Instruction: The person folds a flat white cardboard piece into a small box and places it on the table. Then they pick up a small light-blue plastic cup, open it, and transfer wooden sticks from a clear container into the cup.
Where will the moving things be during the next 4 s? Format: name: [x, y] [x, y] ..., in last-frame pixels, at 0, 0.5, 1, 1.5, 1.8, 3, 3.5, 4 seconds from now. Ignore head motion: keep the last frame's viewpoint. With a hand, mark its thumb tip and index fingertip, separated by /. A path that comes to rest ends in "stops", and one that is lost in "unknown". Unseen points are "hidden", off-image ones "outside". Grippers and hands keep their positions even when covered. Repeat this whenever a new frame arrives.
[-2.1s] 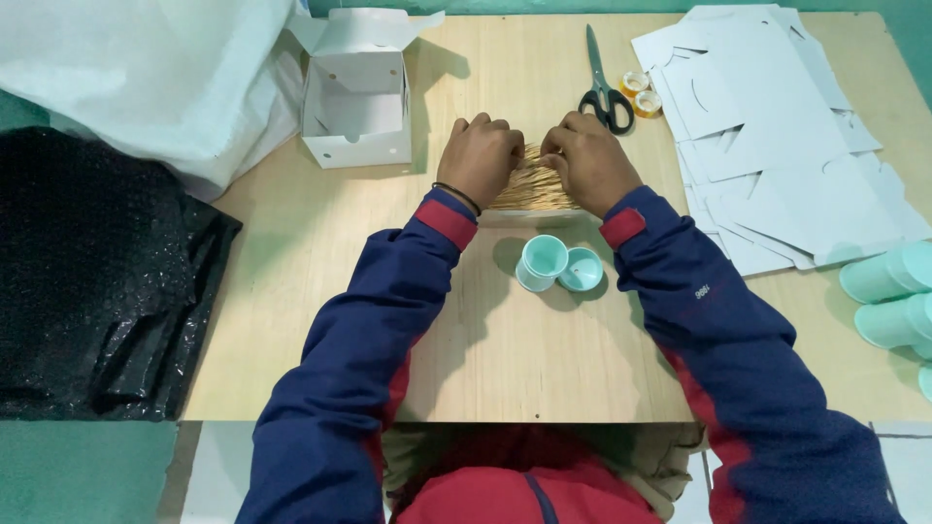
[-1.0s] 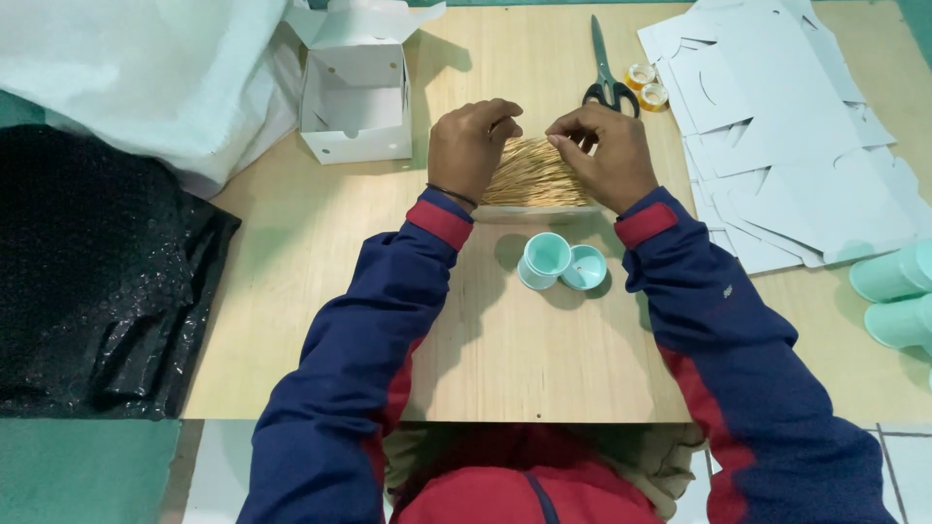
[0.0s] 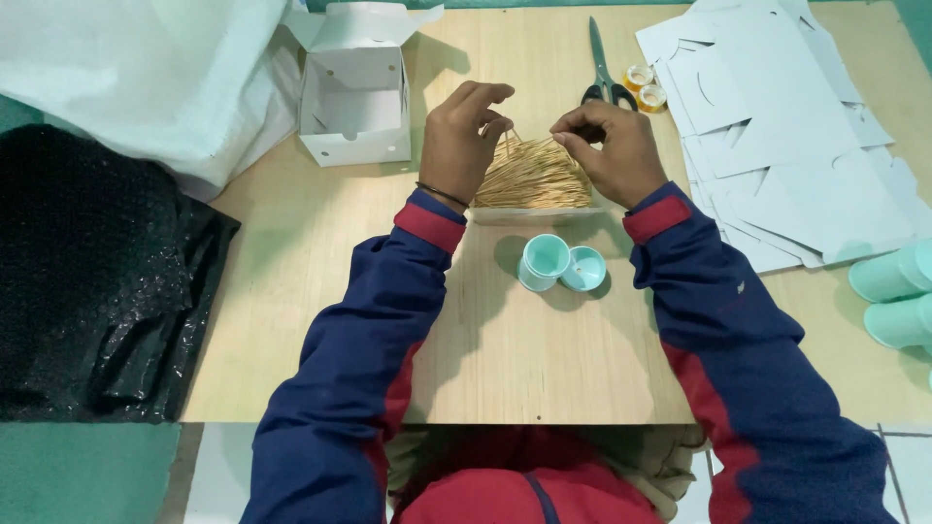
wooden toothpick: [511, 138] [495, 135] [527, 165] [550, 249] [549, 254] hidden hidden hidden
wooden toothpick: [540, 143] [546, 141] [578, 155] [559, 248] [557, 252] hidden hidden hidden
left hand: [503, 119]/[511, 96] [488, 109]/[499, 82] [530, 143]/[536, 132] [549, 233]/[560, 224] [542, 245]/[550, 237] [516, 172]/[519, 165] [516, 156]/[520, 153] [521, 138]/[523, 129]
right hand: [554, 133]/[555, 131] [557, 131]/[558, 129] [599, 148]/[599, 143] [574, 241]/[570, 236] [568, 243]/[564, 242] [559, 166]/[558, 162] [558, 152]/[557, 150] [560, 155]/[555, 147]

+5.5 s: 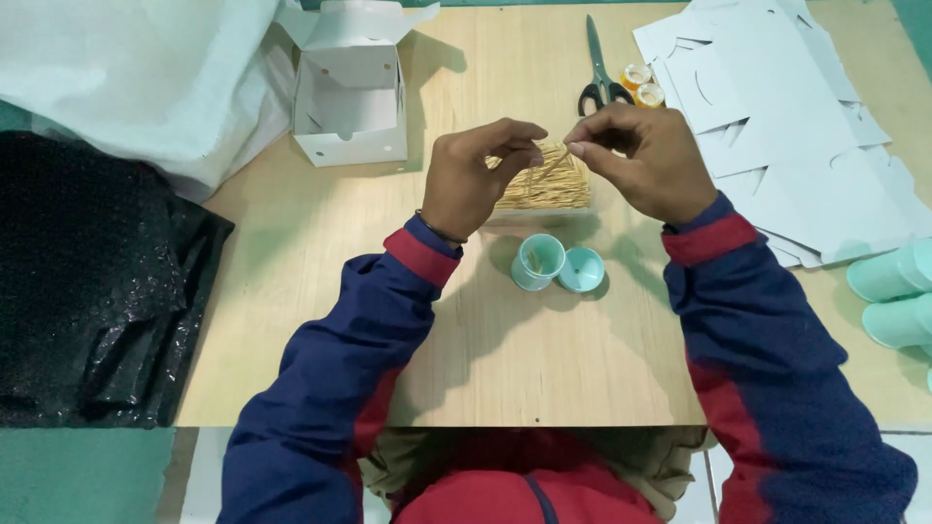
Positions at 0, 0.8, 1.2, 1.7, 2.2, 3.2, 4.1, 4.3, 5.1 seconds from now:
wooden toothpick: [530, 172] [542, 253] [540, 257] hidden hidden hidden hidden hidden hidden
wooden toothpick: [556, 159] [550, 253] [547, 251] hidden hidden hidden hidden hidden hidden
wooden toothpick: hidden hidden hidden hidden hidden [520, 148] [527, 147] [533, 147] [544, 244]
wooden toothpick: hidden hidden hidden hidden hidden hidden [547, 162] [550, 157] [555, 246]
left hand: [540, 154]/[545, 136] [552, 231]/[555, 226] [539, 244]/[542, 241] [517, 171]/[519, 166] [516, 175]/[519, 170] [516, 148]/[520, 141] [525, 141]/[529, 131] [526, 143]/[531, 134] [544, 235]/[558, 218]
right hand: [573, 148]/[569, 139] [560, 244]/[556, 241] [565, 235]/[559, 233] [569, 160]/[563, 154] [558, 169]/[554, 166] [545, 171]/[544, 165] [561, 151]/[560, 147] [565, 145]/[565, 141] [576, 237]/[570, 233]

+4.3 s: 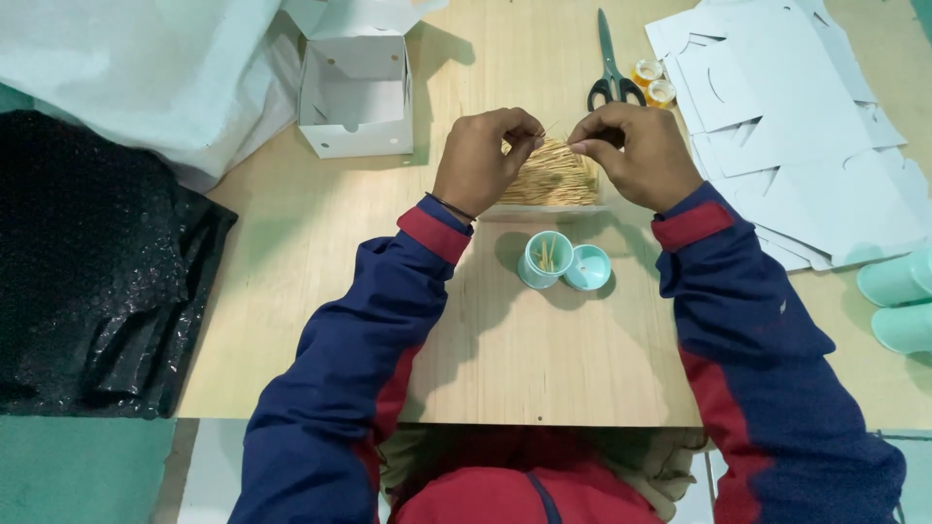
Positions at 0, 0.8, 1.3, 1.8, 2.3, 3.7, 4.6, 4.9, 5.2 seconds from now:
wooden toothpick: [542, 146] [551, 244] [549, 256] hidden hidden hidden hidden hidden hidden
wooden toothpick: [559, 156] [563, 246] [558, 242] hidden hidden hidden hidden hidden hidden
wooden toothpick: hidden hidden hidden hidden hidden [543, 138] [539, 139] [529, 130] [526, 119]
left hand: [535, 141]/[540, 132] [551, 234]/[566, 218] [543, 246]/[549, 242] [537, 221]/[541, 217] [526, 170]/[526, 170] [535, 145]/[554, 116] [531, 146]/[545, 123] [528, 127]/[540, 109] [525, 119]/[532, 95]
right hand: [574, 143]/[575, 140] [584, 238]/[578, 234] [577, 228]/[566, 222] [588, 164]/[582, 157] [567, 175]/[566, 170] [565, 143]/[559, 135] [554, 151]/[548, 144] [555, 137]/[550, 127] [558, 157]/[552, 142]

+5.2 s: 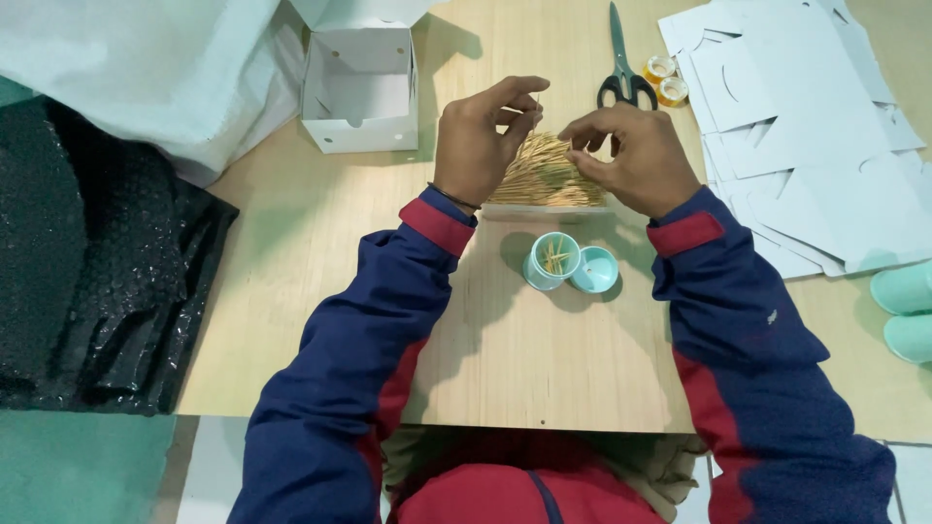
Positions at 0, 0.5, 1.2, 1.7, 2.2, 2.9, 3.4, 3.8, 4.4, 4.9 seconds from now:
wooden toothpick: [537, 112] [539, 119] [544, 120] [554, 220] [559, 248] [555, 257] hidden hidden hidden hidden
wooden toothpick: hidden hidden [573, 141] [572, 222] [568, 248] [564, 254] hidden hidden hidden hidden
left hand: [536, 112]/[545, 87] [538, 116]/[548, 94] [545, 117]/[551, 96] [559, 194]/[568, 176] [560, 236]/[574, 225] [549, 241]/[556, 237] [529, 164]/[536, 158] [540, 167]/[540, 168] [541, 160]/[544, 158] [538, 145]/[548, 137]
right hand: [569, 152]/[564, 136] [561, 181]/[562, 180] [583, 127]/[589, 129] [586, 204]/[589, 192] [576, 234]/[576, 225] [566, 238]/[573, 236] [584, 159]/[579, 152] [571, 174]/[574, 170] [571, 155]/[574, 152] [583, 136]/[578, 127]

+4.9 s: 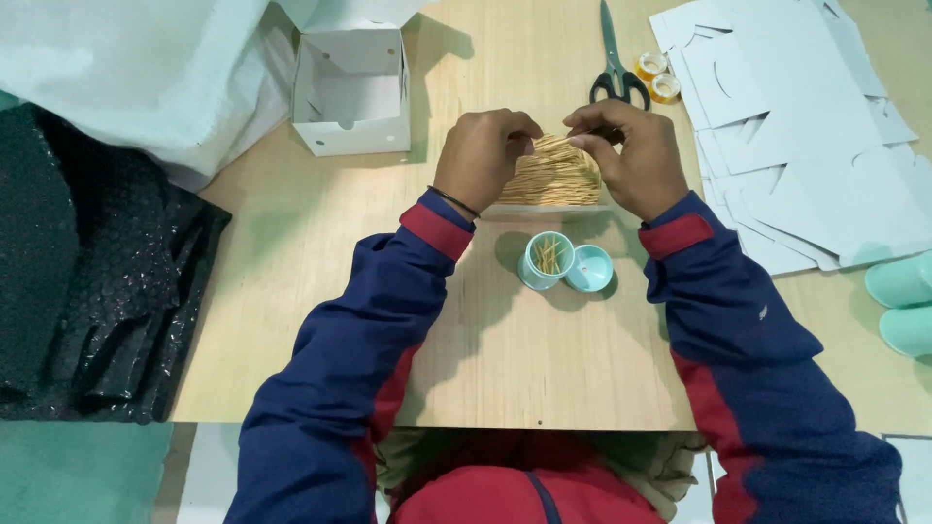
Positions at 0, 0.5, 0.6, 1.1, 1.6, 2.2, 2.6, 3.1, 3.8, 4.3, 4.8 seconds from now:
wooden toothpick: [530, 148] [525, 133] [527, 134] [527, 130] [550, 232] [550, 252] [546, 258] hidden hidden hidden hidden
wooden toothpick: [558, 143] [559, 143] [559, 143] [562, 143] [582, 222] [557, 251] [555, 256] hidden hidden hidden hidden
left hand: [528, 143]/[538, 135] [528, 119]/[529, 113] [528, 118]/[532, 112] [530, 112]/[536, 95] [551, 213]/[563, 193] [541, 247]/[547, 239] [536, 248]/[544, 239] [529, 160]/[534, 155] [526, 163]/[530, 162] [529, 149]/[535, 144] [529, 118]/[529, 127]
right hand: [572, 133]/[567, 124] [569, 137]/[575, 126] [571, 138]/[573, 130] [573, 136]/[577, 125] [595, 225]/[600, 187] [573, 251]/[565, 232] [566, 243]/[559, 229] [565, 157]/[560, 150] [561, 159]/[563, 160] [563, 146]/[564, 146] [574, 134]/[575, 137]

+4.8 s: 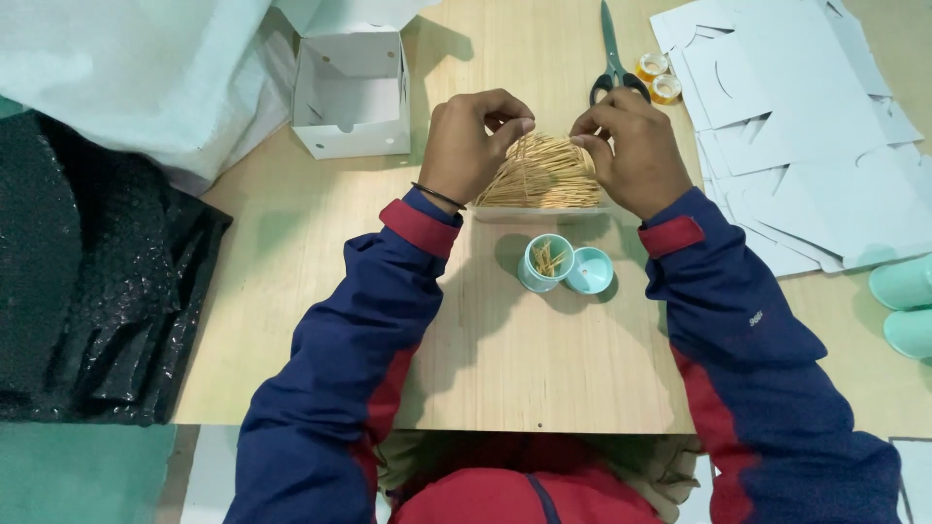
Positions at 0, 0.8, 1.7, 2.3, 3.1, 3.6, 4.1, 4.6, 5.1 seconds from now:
wooden toothpick: [524, 162] [549, 196] [547, 252] [544, 256] hidden hidden hidden hidden hidden
wooden toothpick: [556, 147] [574, 210] [553, 249] [550, 257] hidden hidden hidden hidden hidden
left hand: [530, 120]/[529, 129] [567, 174]/[571, 171] [534, 253]/[543, 246] [533, 231]/[541, 226] [524, 162]/[525, 160] [524, 165]/[524, 163] [525, 164]/[525, 162] [526, 165]/[527, 160] [528, 159]/[525, 153]
right hand: [575, 135]/[576, 138] [604, 191]/[603, 186] [568, 251]/[564, 247] [563, 226]/[560, 221] [546, 169]/[546, 162] [550, 168]/[553, 165] [551, 167]/[551, 163] [550, 168]/[553, 163] [555, 156]/[550, 151]

